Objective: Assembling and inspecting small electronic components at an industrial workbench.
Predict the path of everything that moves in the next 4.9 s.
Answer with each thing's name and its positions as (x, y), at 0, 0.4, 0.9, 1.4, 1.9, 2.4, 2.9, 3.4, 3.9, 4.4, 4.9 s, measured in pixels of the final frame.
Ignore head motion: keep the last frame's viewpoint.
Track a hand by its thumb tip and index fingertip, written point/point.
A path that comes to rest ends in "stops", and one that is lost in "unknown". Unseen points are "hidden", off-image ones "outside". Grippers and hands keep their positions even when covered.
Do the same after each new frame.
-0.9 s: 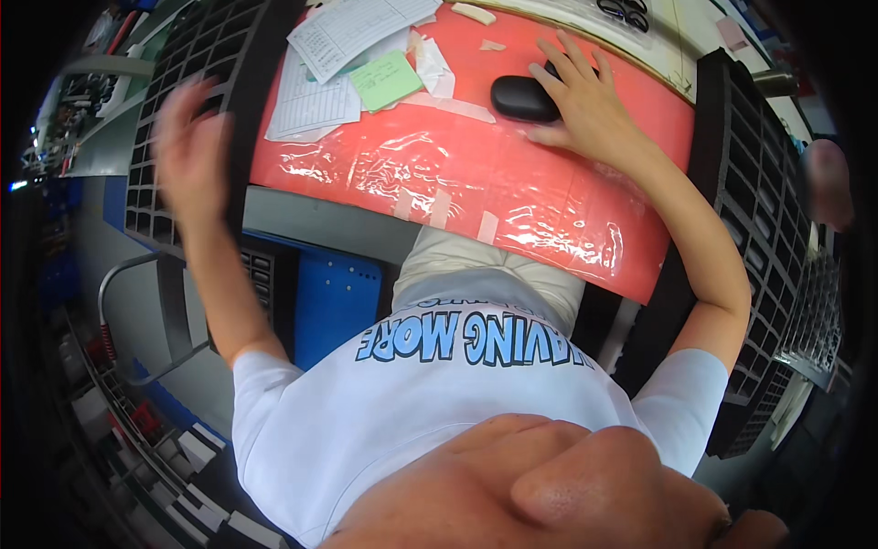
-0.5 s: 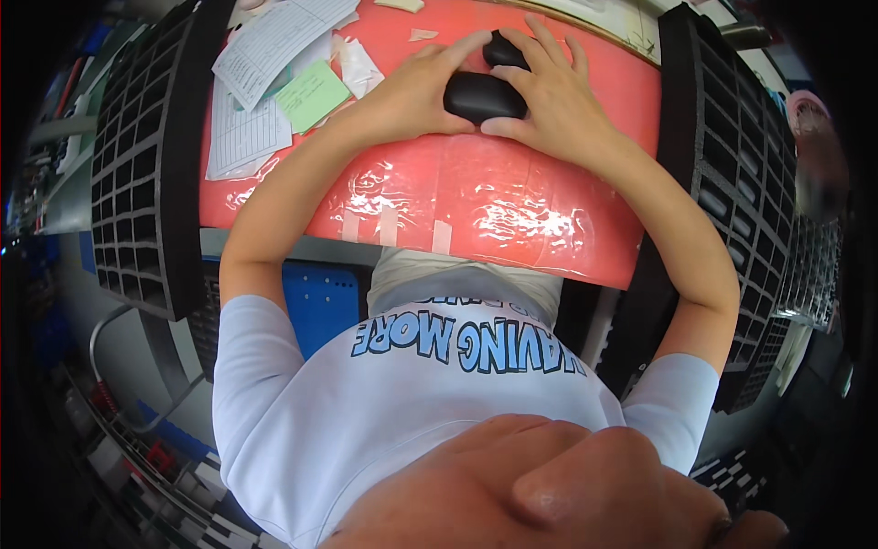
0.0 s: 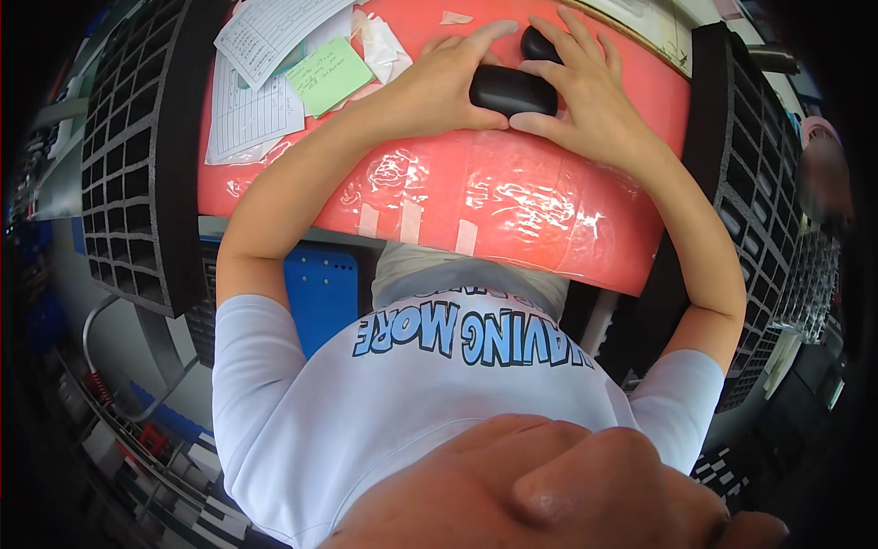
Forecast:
black oval earbud case: (513, 93) (513, 100) (511, 124) (511, 124) (498, 122) (537, 68) outside outside hidden hidden hidden
black oval earbud case: (545, 45) (552, 43) (524, 51) (519, 47) (566, 115) (541, 131) outside outside hidden hidden hidden
left hand: (497, 123)/(513, 26) (511, 117)/(522, 30) (511, 86)/(492, 5) (514, 91)/outside (488, 148)/(519, 82) (516, 83)/(537, 36) (489, 30)/outside (515, 45)/outside (524, 92)/(520, 49) (501, 79)/(513, 65) (507, 83)/(523, 87)
right hand: (527, 137)/(521, 66) (595, 117)/(561, 66) (536, 84)/(536, 27) (592, 27)/(538, 16) (571, 138)/(554, 104) (549, 168)/(531, 104) outside (169, 19)/outside (145, 34)/outside outside (732, 231)/(737, 204)

